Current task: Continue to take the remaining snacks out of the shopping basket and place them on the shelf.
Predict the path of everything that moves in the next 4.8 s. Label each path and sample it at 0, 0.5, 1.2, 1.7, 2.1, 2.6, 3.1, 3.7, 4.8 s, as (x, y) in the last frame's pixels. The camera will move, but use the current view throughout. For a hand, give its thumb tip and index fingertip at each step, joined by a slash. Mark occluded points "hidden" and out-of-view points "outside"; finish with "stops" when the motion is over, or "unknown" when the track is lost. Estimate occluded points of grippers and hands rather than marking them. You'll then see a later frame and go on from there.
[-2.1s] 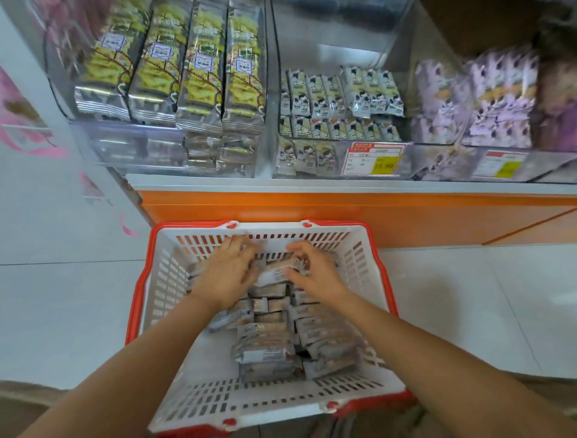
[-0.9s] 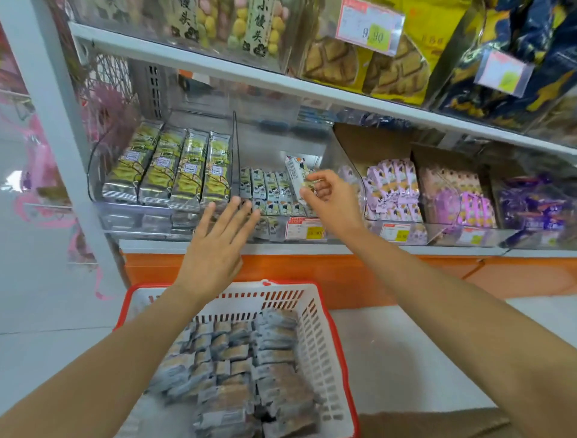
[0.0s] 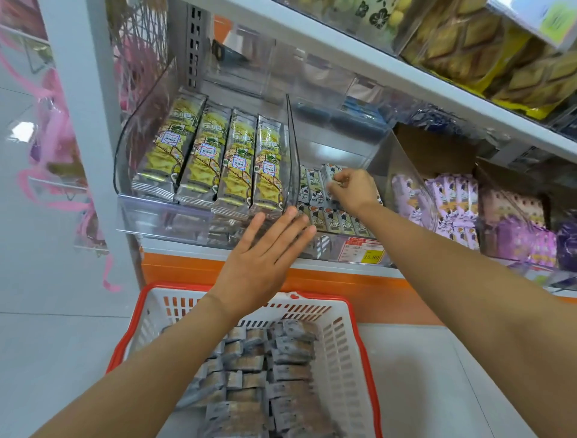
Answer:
small green-white snack packet: outside outside outside outside (253, 384) (307, 326) (352, 290) (332, 177) (324, 183)
left hand: (277, 252)/(310, 219) (272, 265)/(305, 223) (224, 329)/(229, 286) (210, 331)/(224, 286) (220, 331)/(225, 289) (298, 333)/(302, 328) (326, 297)/(333, 287) (272, 259)/(302, 218) (274, 268)/(302, 220)
right hand: (333, 184)/(339, 188) (344, 194)/(340, 181) (269, 375)/(264, 362) outside/(242, 416) (263, 387)/(258, 368) (317, 322)/(332, 288) (355, 314)/(366, 296) (335, 187)/(340, 178) (338, 194)/(334, 183)

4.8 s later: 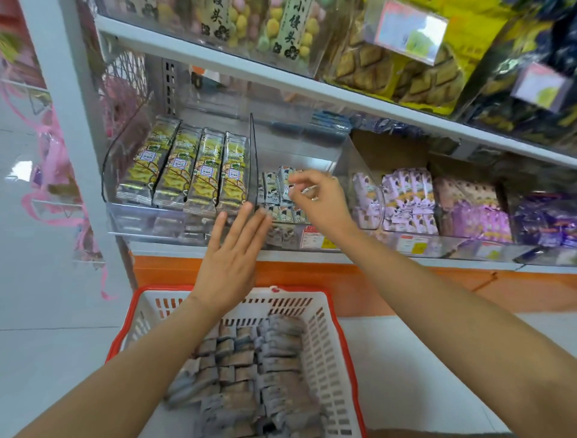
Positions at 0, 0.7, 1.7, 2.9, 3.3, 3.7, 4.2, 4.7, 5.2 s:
small green-white snack packet: hidden (235, 397) (249, 356) (305, 200) (277, 178) (274, 172) (274, 180) stops
left hand: (244, 257)/(263, 213) (228, 315)/(234, 274) (226, 327)/(233, 295) (238, 248)/(250, 207) (227, 242)/(243, 201) (230, 237)/(245, 202) (231, 243)/(247, 201) (234, 310)/(247, 272) (217, 323)/(223, 282)
right hand: (292, 189)/(288, 180) (279, 344)/(277, 338) (258, 357)/(256, 344) (310, 213)/(317, 202) (279, 179)/(283, 172) (275, 180)/(279, 182) (275, 179)/(279, 169) (292, 258)/(288, 248) (266, 379)/(263, 364)

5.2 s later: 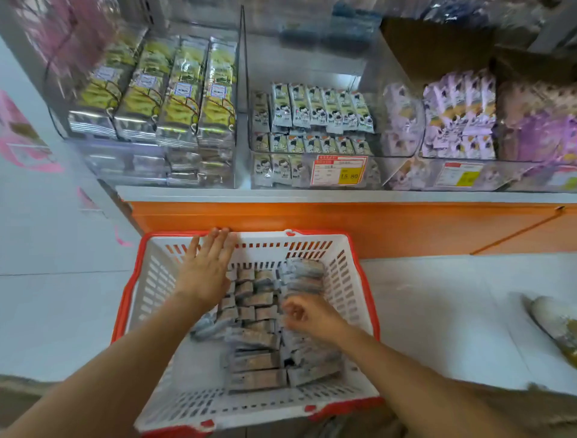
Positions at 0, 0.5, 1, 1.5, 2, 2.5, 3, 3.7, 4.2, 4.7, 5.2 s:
small green-white snack packet: (313, 354) (308, 360) (309, 365) (299, 261) (297, 242) (301, 95) (274, 83) (265, 101) stops
small green-white snack packet: hidden hidden hidden hidden hidden hidden hidden hidden (308, 345) (295, 330) (296, 308)
left hand: (229, 269)/(232, 227) (229, 269)/(233, 228) (231, 269)/(234, 228) (264, 262)/(268, 248) (280, 219)/(288, 235) (220, 175)/(217, 119) (212, 165)/(215, 114) (219, 183)/(221, 120) (246, 277)/(251, 232) (242, 270)/(240, 229) (245, 266)/(242, 229)
right hand: (283, 322)/(280, 307) (309, 361)/(299, 349) (313, 359)/(305, 356) (313, 270)/(305, 249) (307, 266)/(315, 244) (315, 113)/(324, 98) (272, 89)/(268, 83) (282, 92)/(274, 82) (297, 246)/(291, 240) (298, 341)/(290, 321) (295, 318)/(286, 290)

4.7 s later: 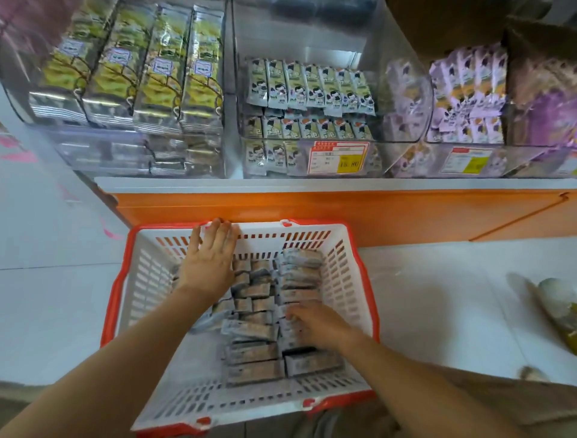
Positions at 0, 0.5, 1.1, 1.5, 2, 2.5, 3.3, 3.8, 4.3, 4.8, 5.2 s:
small green-white snack packet: (293, 323) (293, 302) (313, 248) (355, 211) (370, 103) (368, 123) stops
small green-white snack packet: hidden hidden hidden hidden hidden hidden hidden (297, 324) (289, 327) (294, 296) (301, 247)
left hand: (237, 263)/(234, 221) (241, 259)/(236, 221) (299, 223)/(292, 226) (324, 182)/(296, 143) (280, 191)/(286, 121) (268, 191)/(284, 129) (267, 229)/(278, 173) (236, 257)/(226, 215) (227, 255)/(226, 218) (234, 256)/(230, 218) (272, 233)/(272, 235)
right hand: (296, 333)/(288, 313) (292, 311)/(283, 282) (322, 267)/(329, 252) (361, 218)/(365, 205) (376, 103)/(388, 97) (378, 128)/(388, 101) (333, 174)/(325, 159) (292, 294)/(288, 287) (290, 331)/(281, 307) (290, 300)/(292, 287) (310, 258)/(316, 242)

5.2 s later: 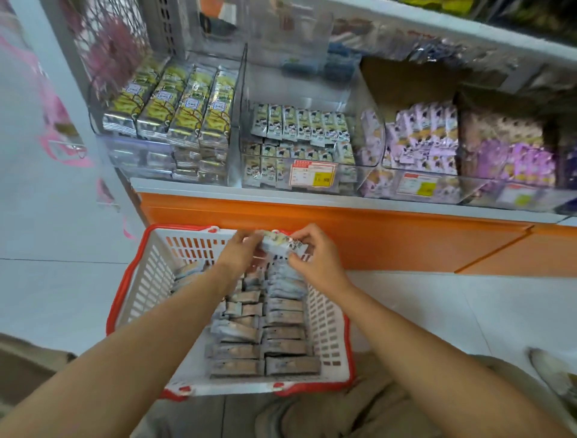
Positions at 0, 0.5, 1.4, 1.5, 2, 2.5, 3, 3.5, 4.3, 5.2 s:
small green-white snack packet: (281, 244) (311, 209) (327, 149) (323, 148) (329, 152) stops
small green-white snack packet: hidden hidden hidden hidden hidden hidden (273, 300) (273, 309) (284, 249) (319, 139)
left hand: (260, 232)/(260, 236) (284, 187)/(267, 176) (261, 205)/(266, 153) (260, 202)/(266, 151) (257, 200)/(269, 153) (246, 237)/(253, 195) (233, 258)/(230, 224) (229, 261)/(227, 229) (255, 234)/(259, 250) (261, 204)/(264, 152)
right hand: (288, 254)/(293, 240) (319, 216)/(317, 205) (334, 144)/(336, 144) (330, 145)/(334, 148) (337, 154)/(338, 160) (295, 200)/(285, 192) (276, 296)/(272, 292) (291, 339)/(277, 320) (290, 260)/(290, 242) (327, 135)/(326, 126)

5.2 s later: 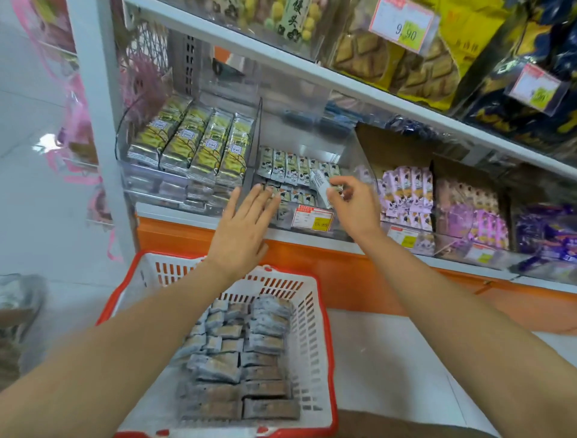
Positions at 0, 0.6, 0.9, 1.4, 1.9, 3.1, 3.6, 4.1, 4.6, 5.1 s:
small green-white snack packet: hidden hidden hidden (268, 319) (261, 324) (277, 278) (295, 252) (302, 186) (301, 191) (301, 193)
left hand: (264, 241)/(274, 194) (259, 240)/(273, 195) (257, 239)/(274, 195) (228, 284)/(239, 249) (209, 298)/(215, 263) (256, 263)/(254, 275) (281, 217)/(276, 224) (259, 233)/(271, 190) (257, 231)/(273, 190) (253, 250)/(267, 206)
right hand: (331, 186)/(330, 178) (314, 201)/(313, 203) (323, 198)/(319, 189) (273, 278)/(264, 267) (259, 338)/(255, 325) (283, 288)/(290, 274) (305, 263)/(306, 254) (304, 189)/(307, 182) (298, 200)/(304, 198) (303, 208)/(300, 194)

